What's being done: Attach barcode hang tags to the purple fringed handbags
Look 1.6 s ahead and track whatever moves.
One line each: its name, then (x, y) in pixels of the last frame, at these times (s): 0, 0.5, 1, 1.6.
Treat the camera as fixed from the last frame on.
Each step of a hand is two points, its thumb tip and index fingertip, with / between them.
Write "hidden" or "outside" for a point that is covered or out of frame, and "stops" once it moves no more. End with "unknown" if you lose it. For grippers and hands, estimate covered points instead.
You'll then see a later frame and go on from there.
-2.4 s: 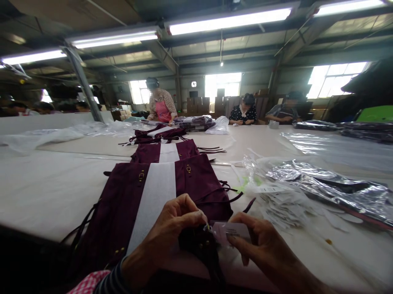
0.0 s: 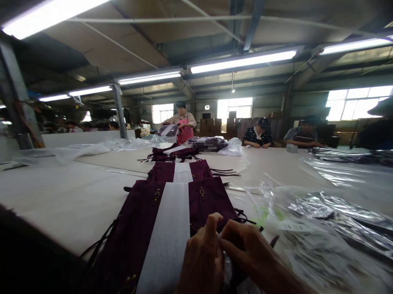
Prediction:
right hand: (221, 241)/(226, 252) (213, 240)/(223, 243) (227, 237)/(226, 238) (226, 242)/(229, 242)

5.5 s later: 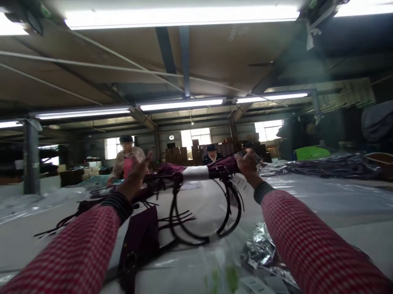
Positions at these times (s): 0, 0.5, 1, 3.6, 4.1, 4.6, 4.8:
purple fringed handbag: (195, 173) (224, 182) stops
purple fringed handbag: (138, 233) (111, 248) (116, 247) hidden hidden (100, 288) outside
small hang tag with cross logo: hidden hidden hidden (172, 202) (172, 206) (175, 244) outside
right hand: (236, 156)/(239, 152) (184, 232)/(187, 231) (146, 230)/(148, 231) (177, 214)/(179, 212) (169, 217)/(171, 214) (172, 216)/(176, 219) (170, 260)/(176, 261)

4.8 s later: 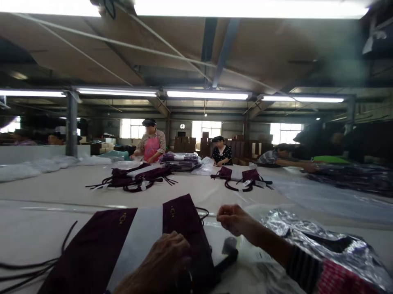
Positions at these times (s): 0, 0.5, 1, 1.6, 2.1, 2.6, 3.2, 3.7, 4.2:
purple fringed handbag: (140, 245) (133, 268) (133, 268) (135, 267) (137, 262) stops
small hang tag with cross logo: (230, 245) outside hidden hidden hidden outside outside stops
left hand: (185, 268)/(187, 267) outside outside (183, 279)/outside (183, 277)/(184, 286) (187, 253)/(184, 259) (192, 281)/(192, 280) (189, 283)/(189, 286) (187, 284)/(183, 281)
right hand: (216, 221)/(219, 223) outside outside outside outside (189, 276)/(189, 280) (188, 272)/(189, 279) (192, 278)/(194, 284) (198, 280)/(196, 282)

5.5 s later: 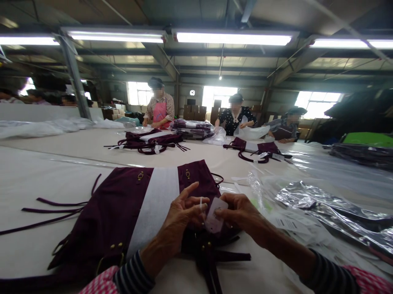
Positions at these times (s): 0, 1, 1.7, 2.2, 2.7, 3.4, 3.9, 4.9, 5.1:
small hang tag with cross logo: (216, 216) (198, 214) (220, 247) (246, 285) stops
right hand: (216, 212)/(219, 211) (206, 211)/(207, 213) (307, 229)/(300, 228) outside outside (379, 287)/outside (380, 288)/outside (246, 246)/(251, 256) (240, 240)/(247, 253)

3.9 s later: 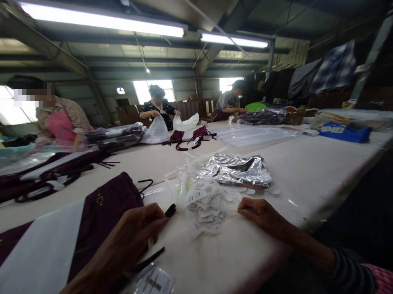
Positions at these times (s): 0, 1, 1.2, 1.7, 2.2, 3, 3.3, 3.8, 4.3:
purple fringed handbag: (49, 245) (13, 293) (20, 289) (14, 293) (17, 292) outside stops
white barcode hang tag: hidden outside (180, 285) (173, 265) (152, 281) (137, 242) (125, 256) outside outside
left hand: (170, 219)/(163, 232) (82, 283)/outside (101, 283)/(98, 284) (92, 289)/(94, 288) (94, 271)/(100, 271) (104, 228)/(102, 238) (103, 230)/(110, 233) (105, 231)/(109, 235) (102, 234)/(109, 236)
right hand: (241, 211)/(243, 217) (126, 261)/(137, 265) (140, 250)/(147, 257) (135, 259)/(140, 263) (122, 262)/(129, 266) (98, 229)/(113, 233) (114, 233)/(115, 223) (125, 260)/(126, 261) outside

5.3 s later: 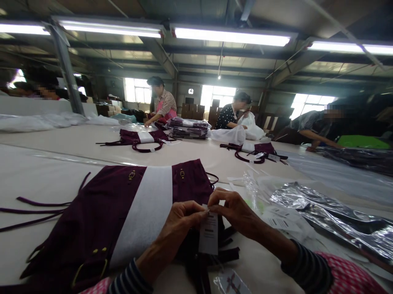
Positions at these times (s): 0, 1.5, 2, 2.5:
white barcode hang tag: (209, 234) (214, 237) (213, 226) (215, 241)
right hand: (211, 208)/(211, 211) (205, 210)/(205, 210) (206, 215)/(206, 213) (208, 220)/(206, 211)

